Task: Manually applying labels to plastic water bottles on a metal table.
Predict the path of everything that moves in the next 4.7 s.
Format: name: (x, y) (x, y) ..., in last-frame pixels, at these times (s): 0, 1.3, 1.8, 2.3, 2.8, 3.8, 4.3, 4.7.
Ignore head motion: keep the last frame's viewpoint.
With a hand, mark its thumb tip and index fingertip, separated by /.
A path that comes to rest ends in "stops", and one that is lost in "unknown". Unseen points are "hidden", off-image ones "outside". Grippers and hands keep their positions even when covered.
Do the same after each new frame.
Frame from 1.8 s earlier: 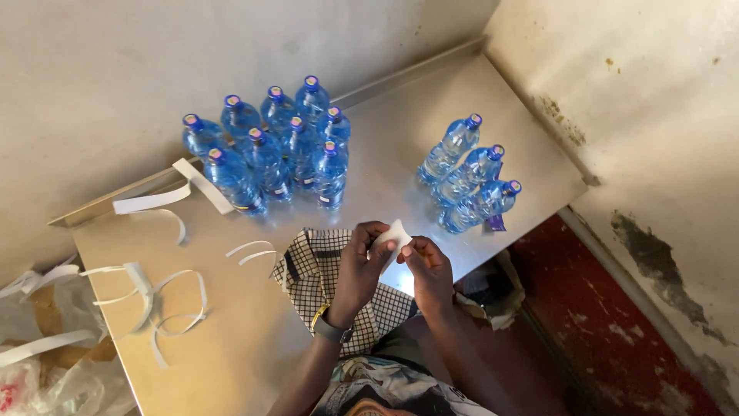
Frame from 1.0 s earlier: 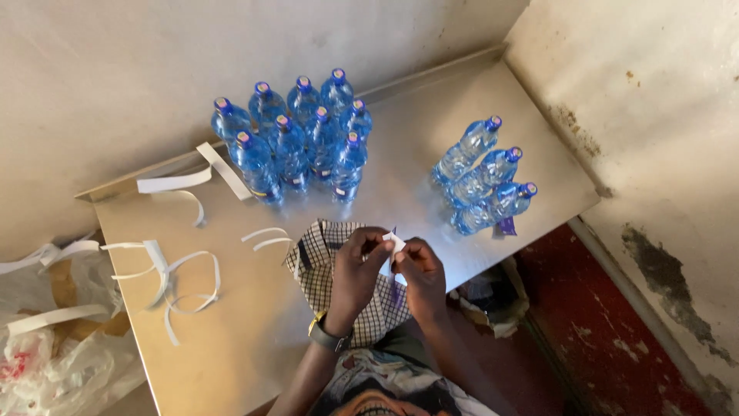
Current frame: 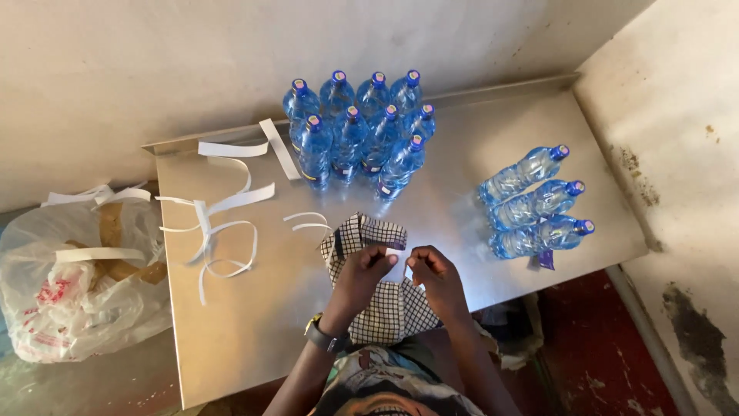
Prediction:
blue plastic water bottle: (540, 237) (540, 237) (540, 237) (540, 237) (540, 237) (385, 268) (385, 259) (382, 258)
purple bottle label: (395, 263) (298, 234) (235, 243) (136, 248) (434, 278) (473, 335) (373, 287) (375, 297)
thin white backing strip: hidden hidden (306, 241) (277, 243) stops
left hand: (397, 255)/(398, 257) (304, 242)/(304, 243) (222, 250)/(222, 258) (219, 269)/(192, 258) (447, 317)/(448, 281) (407, 257)/(376, 250) (391, 302)/(366, 275) (366, 289)/(364, 289)
right hand: (412, 256)/(406, 263) (335, 242)/(337, 224) (332, 231)/(331, 219) (320, 221)/(325, 206) (443, 314)/(448, 305) (521, 346)/(521, 340) (409, 280)/(407, 284) (404, 290)/(404, 292)

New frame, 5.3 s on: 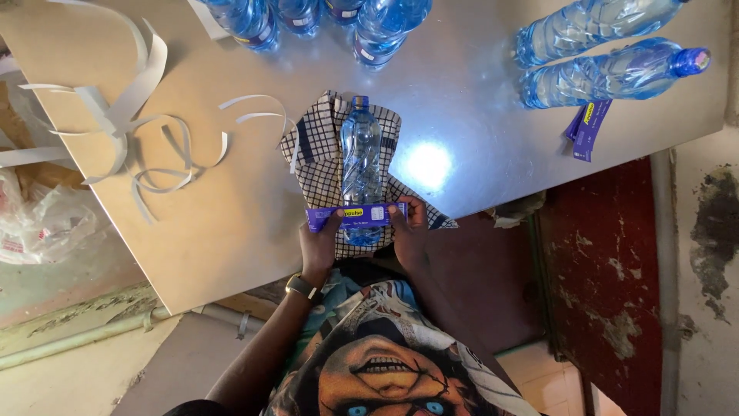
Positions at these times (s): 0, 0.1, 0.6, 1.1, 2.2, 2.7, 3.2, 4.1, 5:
blue plastic water bottle: (361, 171) (361, 171) (352, 170) (340, 174) (373, 156) (372, 149) (313, 64) (332, 33) (332, 33)
purple bottle label: (356, 216) (355, 216) (346, 211) (338, 207) (350, 206) (353, 205) hidden hidden hidden
purple bottle label: (590, 125) (590, 125) (590, 125) (590, 125) (590, 125) (590, 125) (590, 125) (588, 146) (426, 213)
left hand: (346, 206)/(344, 217) (346, 206)/(343, 218) (332, 198)/(334, 206) (322, 202)/(330, 204) (347, 216)/(307, 183) (356, 221)/(357, 158) (339, 88)/(304, 47) (361, 144)/(340, 123) (441, 199)/(435, 176)
right hand: (393, 205)/(400, 199) (393, 205)/(399, 199) (373, 204)/(376, 192) (345, 213)/(354, 178) (409, 136)/(375, 116) (364, 141)/(404, 92) (378, 132)/(394, 91) (572, 179)/(570, 177) (437, 186)/(433, 189)

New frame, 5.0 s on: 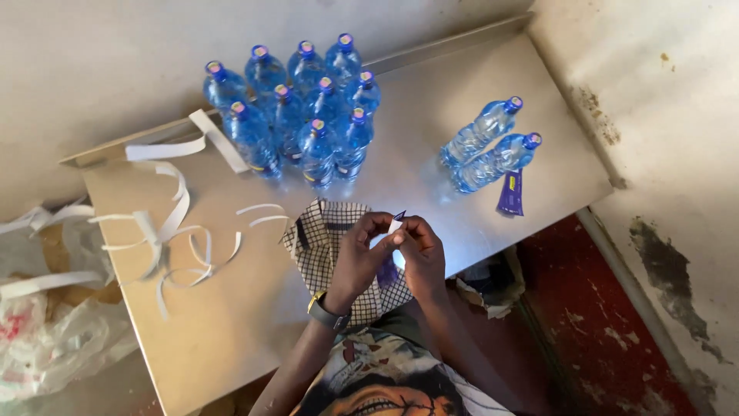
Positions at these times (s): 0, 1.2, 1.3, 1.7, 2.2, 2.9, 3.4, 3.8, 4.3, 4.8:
blue plastic water bottle: (495, 163) (495, 163) (495, 163) (495, 163) (495, 163) (495, 163) (502, 155) (413, 229) (354, 241) (350, 235)
purple bottle label: (391, 248) (336, 241) (309, 274) (243, 266) (132, 289) (356, 226) (509, 297) (476, 293) (350, 269) (354, 267)
left hand: (398, 234)/(392, 221) (339, 239)/(340, 240) (303, 234)/(305, 234) (283, 251)/(279, 245) (77, 319)/(94, 322) (375, 262)/(366, 236) (503, 179)/(483, 146) (436, 223)/(403, 206) (359, 277)/(338, 250) (339, 266)/(341, 276)
right hand: (396, 230)/(395, 235) (347, 242)/(350, 239) (353, 233)/(352, 236) (288, 243)/(281, 234) (299, 203)/(293, 206) (376, 249)/(383, 245) (510, 331)/(513, 327) (506, 305)/(506, 297) (385, 268)/(383, 272) (389, 276)/(385, 285)

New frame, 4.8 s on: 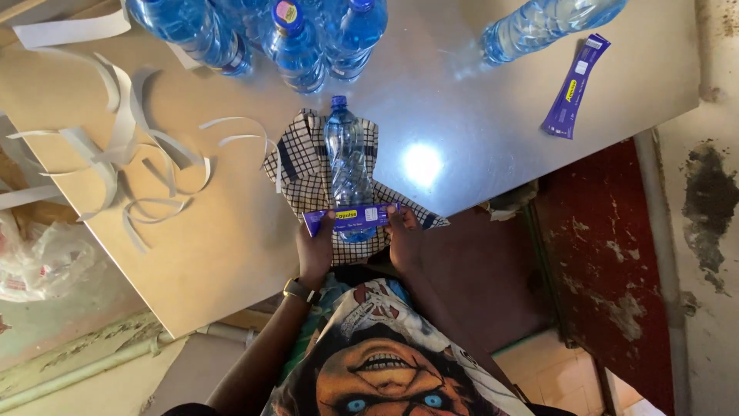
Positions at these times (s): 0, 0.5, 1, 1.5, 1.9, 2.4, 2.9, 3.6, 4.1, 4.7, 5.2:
blue plastic water bottle: (349, 168) (349, 168) (327, 177) (322, 180) (326, 188) (387, 174) (414, 44) (404, 35) stops
purple bottle label: (351, 217) (348, 215) (327, 218) (319, 211) (325, 213) (368, 217) (391, 75) hidden hidden hidden hidden
purple bottle label: (574, 88) (574, 88) (574, 88) (574, 88) (574, 88) (574, 88) (574, 88) (551, 90) (479, 159) (357, 183) (344, 216)
left hand: (334, 207)/(337, 219) (330, 205)/(332, 220) (311, 205)/(313, 208) (303, 202)/(313, 204) (303, 194)/(303, 204) (384, 244)/(369, 191) (361, 211)/(355, 191) (353, 193)/(350, 189) (381, 163)/(390, 156) (352, 201)/(343, 181) (310, 228)/(311, 229)
right hand: (393, 208)/(388, 216) (392, 201)/(386, 210) (355, 199)/(348, 205) (341, 219)/(337, 198) (324, 130)/(305, 133) (409, 155)/(372, 140) (391, 57)/(434, 12) (549, 128)/(550, 139) (476, 199)/(483, 193) (373, 198)/(369, 196) (351, 218)/(351, 223)

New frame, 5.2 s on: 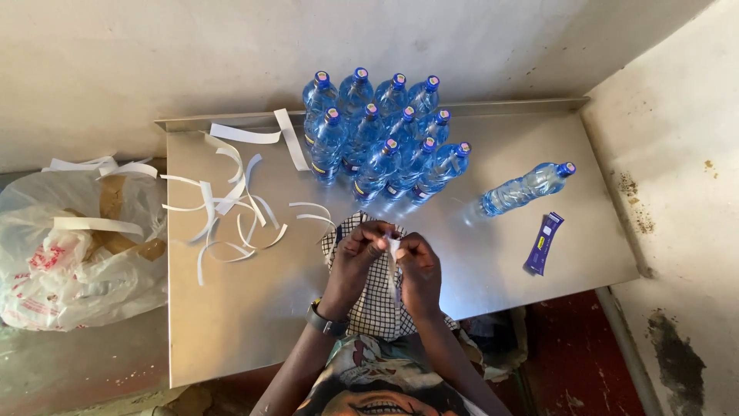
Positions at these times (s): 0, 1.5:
purple bottle label: (393, 257) (50, 257)
left hand: (385, 237)/(381, 243) (50, 286)/(65, 271)
right hand: (402, 251)/(401, 255) (357, 200)/(356, 201)

